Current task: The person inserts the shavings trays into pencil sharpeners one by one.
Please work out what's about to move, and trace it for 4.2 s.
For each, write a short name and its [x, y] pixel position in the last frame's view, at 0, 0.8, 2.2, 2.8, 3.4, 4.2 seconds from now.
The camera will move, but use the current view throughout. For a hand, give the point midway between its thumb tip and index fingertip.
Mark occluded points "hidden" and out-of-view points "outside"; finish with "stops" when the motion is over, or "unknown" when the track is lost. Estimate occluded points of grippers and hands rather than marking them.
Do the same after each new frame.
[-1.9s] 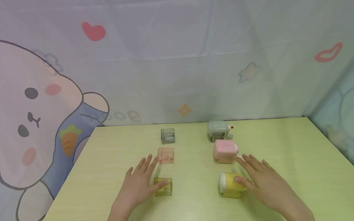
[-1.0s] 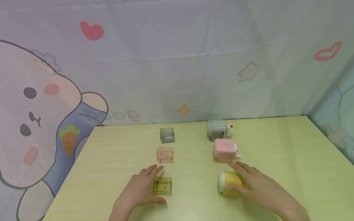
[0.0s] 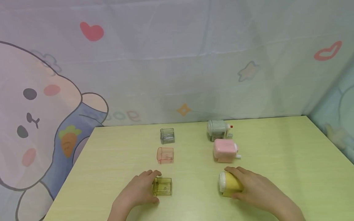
transparent yellow shavings tray: [163, 187] [163, 186] [172, 186] [173, 186] [174, 186] [178, 186]
yellow pencil sharpener: [231, 184] [231, 184] [232, 184] [227, 184] [224, 183] [219, 183]
left hand: [165, 182] [164, 182] [173, 182] [174, 183] [175, 182] [178, 182]
right hand: [230, 177] [231, 177] [231, 178] [227, 177] [224, 176] [221, 176]

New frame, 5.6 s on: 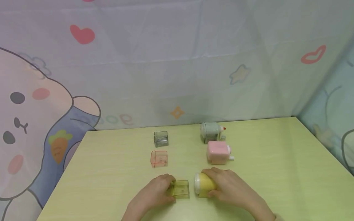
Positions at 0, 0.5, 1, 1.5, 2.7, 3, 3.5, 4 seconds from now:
left hand: [180, 185] [182, 186] [183, 186] [183, 186] [186, 186] stops

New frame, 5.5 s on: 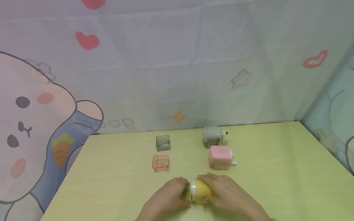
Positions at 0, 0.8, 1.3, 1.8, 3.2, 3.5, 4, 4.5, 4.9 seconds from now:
left hand: [192, 191] [192, 190] [193, 192] [195, 192] [198, 192] [198, 192] [194, 183] [190, 172] [187, 167]
right hand: [204, 184] [203, 184] [202, 184] [203, 184] [202, 184] [203, 184] [200, 181] [203, 171] [212, 162]

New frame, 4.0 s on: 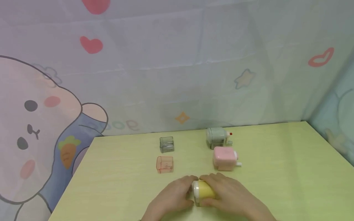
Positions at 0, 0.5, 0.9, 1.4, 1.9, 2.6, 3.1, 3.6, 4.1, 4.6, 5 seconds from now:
transparent pink shavings tray: [165, 164] [165, 164] [165, 164] [165, 164] [165, 164] [165, 164] [165, 164] [166, 164] [169, 164] [174, 164] [176, 164]
pink pencil sharpener: [225, 158] [225, 158] [225, 158] [225, 158] [225, 158] [225, 158] [220, 156] stops
left hand: [199, 185] [194, 173] [191, 169] [188, 165] [179, 163] [174, 162] [169, 160] [167, 162] [171, 163] [175, 162] [177, 162]
right hand: [204, 183] [207, 172] [216, 163] [219, 155] [221, 153] stops

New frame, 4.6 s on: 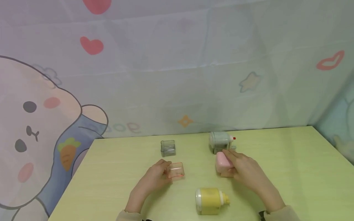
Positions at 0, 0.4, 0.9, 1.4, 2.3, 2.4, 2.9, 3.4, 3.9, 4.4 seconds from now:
transparent pink shavings tray: [176, 171] [178, 171] [180, 172] [184, 172] [187, 172] [187, 172] [188, 172] stops
pink pencil sharpener: [225, 164] [223, 165] [219, 167] [216, 167] [212, 168] [211, 168] [209, 169] [208, 169] [205, 169] [204, 170]
left hand: [177, 167] [179, 167] [181, 167] [184, 167] [187, 167] stops
right hand: [227, 157] [226, 157] [222, 158] [219, 159] [215, 159] [215, 159] [213, 160] [211, 161] [206, 162] [207, 161]

